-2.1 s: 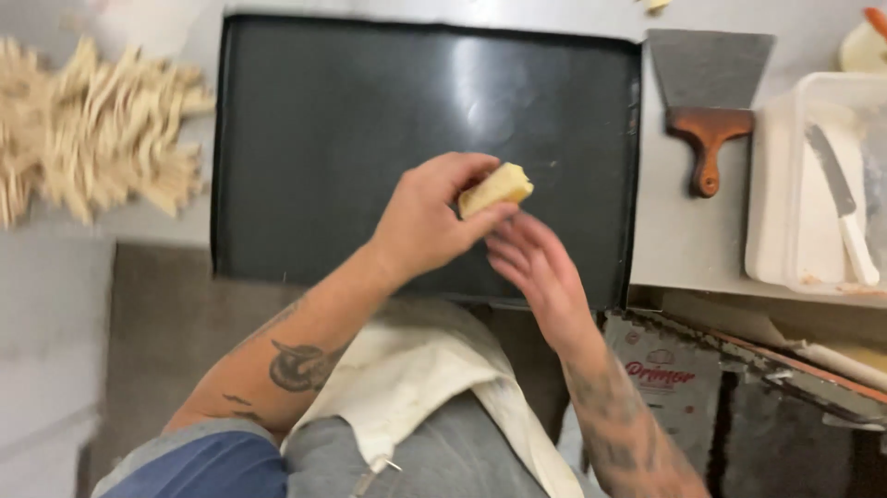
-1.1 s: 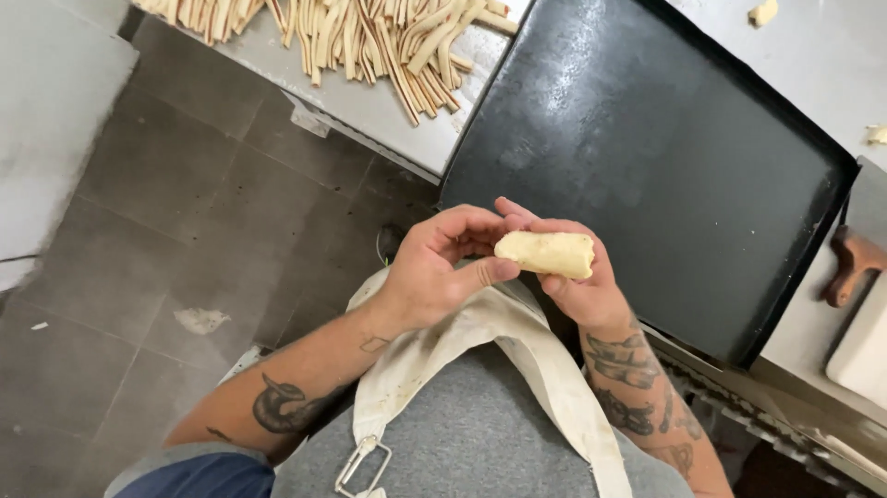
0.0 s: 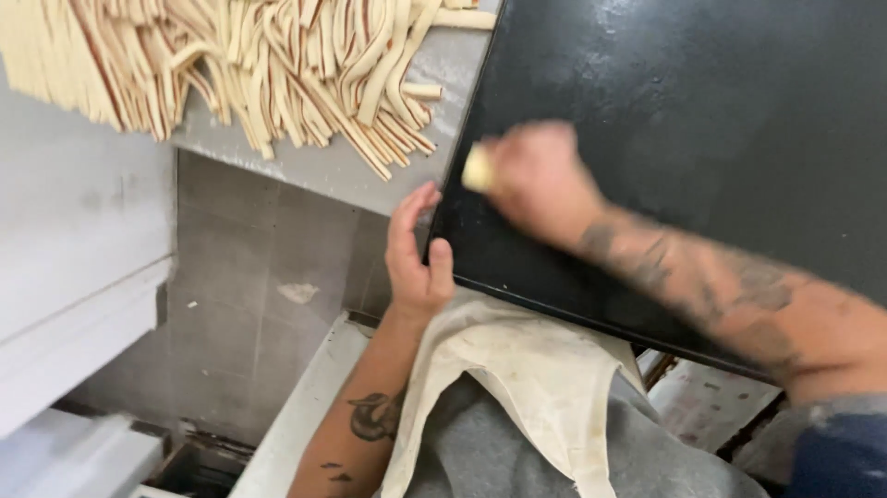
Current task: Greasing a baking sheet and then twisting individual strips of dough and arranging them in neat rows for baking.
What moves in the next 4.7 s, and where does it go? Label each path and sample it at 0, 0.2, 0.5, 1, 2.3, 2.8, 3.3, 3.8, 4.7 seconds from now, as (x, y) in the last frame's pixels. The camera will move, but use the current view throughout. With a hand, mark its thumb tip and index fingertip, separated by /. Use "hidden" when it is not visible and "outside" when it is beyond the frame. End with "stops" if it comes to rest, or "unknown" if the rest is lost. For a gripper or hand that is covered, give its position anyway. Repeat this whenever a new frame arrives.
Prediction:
black baking sheet: (721, 138) (709, 150) (755, 154) (759, 169) (774, 193) (735, 208) (741, 190) (749, 179) (717, 178)
stick of butter: (480, 169) (494, 116) (492, 141) outside (689, 134) (610, 195) (513, 250) (470, 259) (769, 187)
left hand: (438, 245)/(425, 197) (421, 232)/(420, 183) (467, 231)/(454, 176) (516, 229)/(489, 177) (516, 255)/(489, 183) (493, 262)/(476, 186) (484, 255)/(473, 183) (458, 230)/(467, 173) (530, 226)/(513, 167)
right hand: (482, 178)/(489, 151) (490, 138)/(508, 101) (488, 160)/(498, 125) outside (667, 142)/(709, 141) (597, 208)/(632, 208) (519, 260)/(541, 248) (481, 257)/(475, 246) (781, 206)/(800, 201)

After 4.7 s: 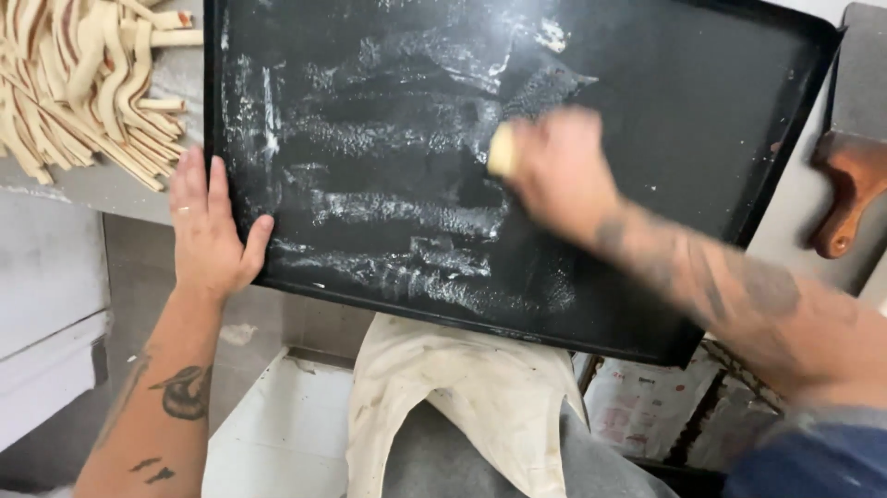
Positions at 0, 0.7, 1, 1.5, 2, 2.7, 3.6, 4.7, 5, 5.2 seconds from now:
black baking sheet: (499, 152) (508, 135) (501, 139) (504, 143) (510, 150) (517, 163) (484, 147) (502, 152) (517, 141) (514, 132)
stick of butter: (503, 149) (510, 224) (536, 174) (580, 87) (677, 168) (564, 309) (648, 315) (390, 207) (662, 17) (442, 135)
left hand: (267, 212)/(218, 154) (271, 216)/(225, 157) (274, 217)/(227, 157) (274, 218)/(230, 159) (271, 222)/(230, 164) (274, 223)/(233, 165) (262, 217)/(212, 161) (261, 207)/(211, 150) stops
right hand: (521, 166)/(532, 158) (524, 227)/(518, 195) unknown

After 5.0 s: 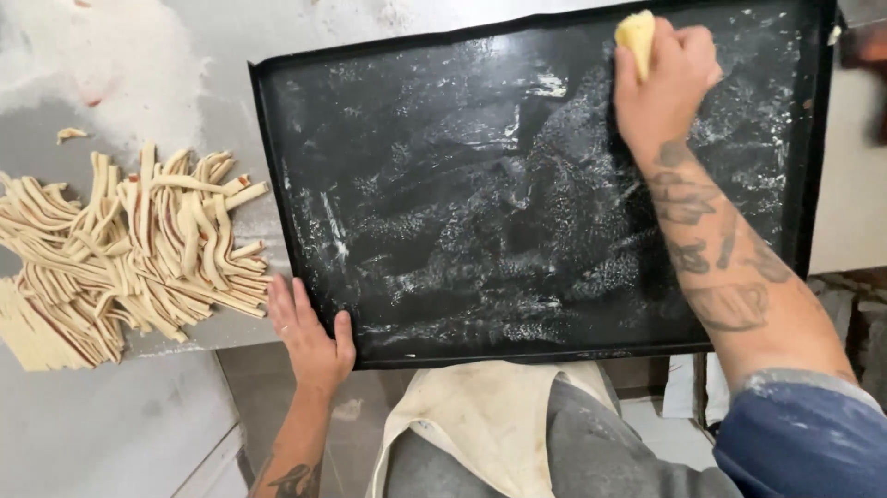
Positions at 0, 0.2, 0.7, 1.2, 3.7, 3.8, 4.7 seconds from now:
black baking sheet: (541, 194) (538, 194) (520, 182) (523, 202) (519, 180) stops
stick of butter: (636, 39) (472, 202) (431, 173) (471, 363) hidden hidden hidden
left hand: (340, 314)/(296, 280) (336, 314)/(292, 280) (299, 336)/(262, 297) (263, 364)/(249, 309) (198, 267)/(163, 265) (198, 264)/(162, 265) (199, 403)/(207, 369)
right hand: (612, 55)/(638, 47) (482, 205)/(482, 183) (438, 165)/(460, 155) (507, 351)/(488, 329) unknown

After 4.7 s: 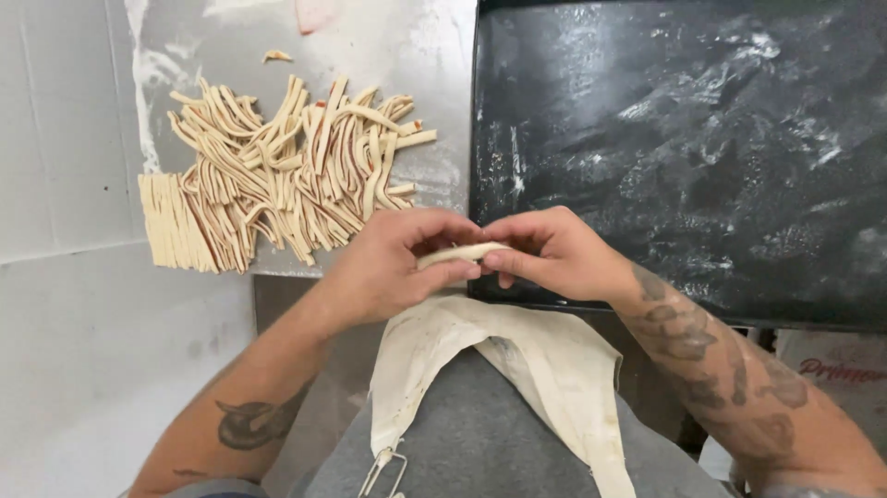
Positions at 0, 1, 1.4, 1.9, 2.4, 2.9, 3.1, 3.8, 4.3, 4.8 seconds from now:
filled dough strip: (462, 255) (536, 222) (555, 129) (550, 23) (551, 17) (551, 19) (553, 19) (560, 30) (575, 23) (559, 12)
left hand: (478, 270)/(484, 241) (514, 207)/(533, 229) (510, 136)/(507, 114) (512, 16)/(521, 3) (503, 8)/(506, 12) (498, 26)/(502, 23) (501, 20)/(505, 20) (506, 14)/(513, 16) (509, 31)/(512, 28) (480, 65)/(484, 48)
right hand: (488, 264)/(468, 246) (592, 223)/(569, 196) (592, 141)/(589, 125) (578, 19)/(589, 17) (588, 16)/(591, 10) (590, 11)/(595, 10) (591, 7)/(595, 7) (601, 18)/(595, 19) (633, 35)/(636, 13) (612, 329)/(594, 333)

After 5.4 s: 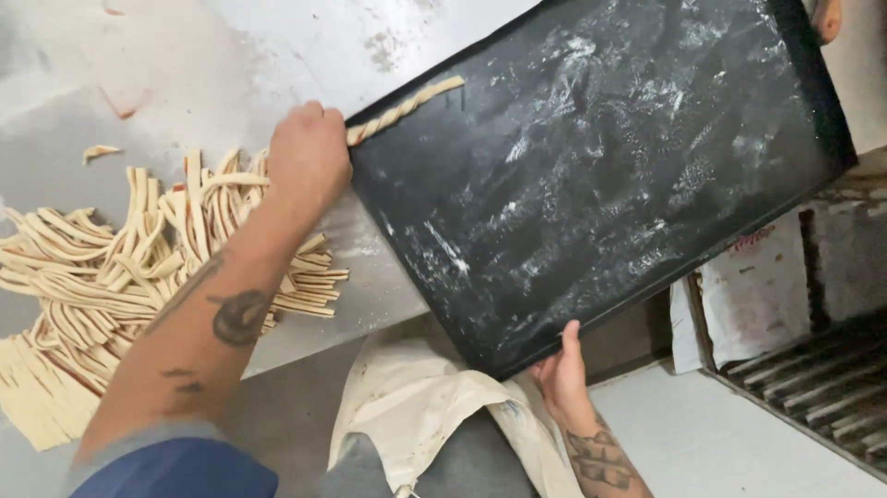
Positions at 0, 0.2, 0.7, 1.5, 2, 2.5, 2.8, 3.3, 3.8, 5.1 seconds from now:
black baking sheet: (589, 166) (611, 218) (561, 230) (559, 159) stops
filled dough strip: (405, 109) (405, 109) (405, 109) (441, 254) (442, 252) (457, 262) (592, 278) (640, 251) (647, 250) (655, 257)
left hand: (325, 145)/(330, 141) (352, 274)/(351, 275) (419, 438)/(411, 445) (389, 323)/(391, 317) (392, 329)/(390, 319) (394, 342)/(385, 321) (483, 321)/(477, 301) (595, 279)/(590, 268) (607, 267)/(608, 266) (404, 273)/(410, 259)
right hand: (574, 326)/(542, 315) (626, 378)/(599, 367) (690, 378)/(685, 361) (458, 318)/(471, 310) (456, 313)/(465, 302) (501, 302)/(500, 291) (646, 262)/(643, 249) (687, 236)/(684, 230) (684, 239)/(678, 231) (716, 253)/(709, 239)

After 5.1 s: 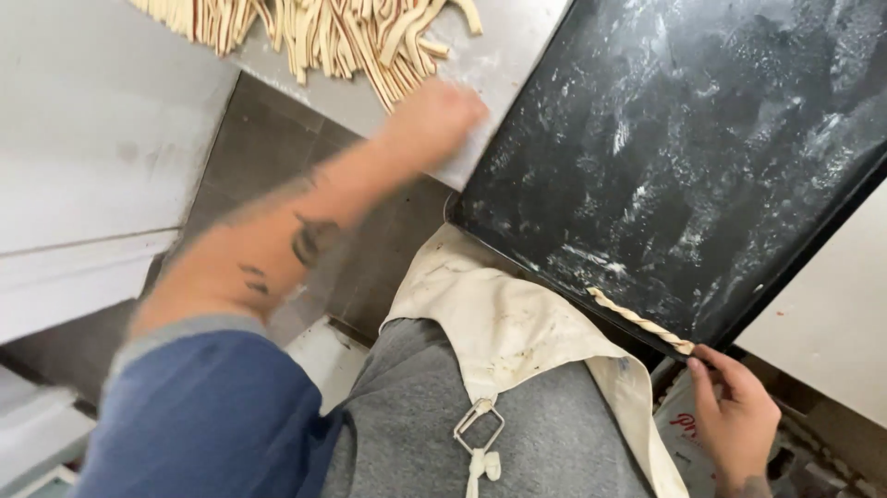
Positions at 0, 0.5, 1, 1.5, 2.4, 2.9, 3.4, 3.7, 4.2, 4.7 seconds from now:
filled dough strip: hidden hidden (571, 115) (604, 211) (692, 343) (701, 357) (698, 376) (705, 341) (642, 299) (644, 300)
left hand: (466, 131)/(481, 126) (404, 57)/(422, 51) (579, 104)/(562, 85) (626, 217)/(608, 175) (624, 346)/(657, 300) (640, 321)/(651, 317) (632, 336)/(650, 341) (646, 298)/(660, 295) (601, 279)/(611, 275) (614, 288)/(614, 288)
right hand: (695, 362)/(701, 349) (601, 349)/(607, 341) (523, 185)/(583, 139) (611, 256)/(607, 247) (741, 388)/(733, 359) (764, 429)/(780, 400) (789, 449)/(787, 438) (755, 406)/(763, 389) (676, 321)/(677, 319) (676, 322)/(676, 320)

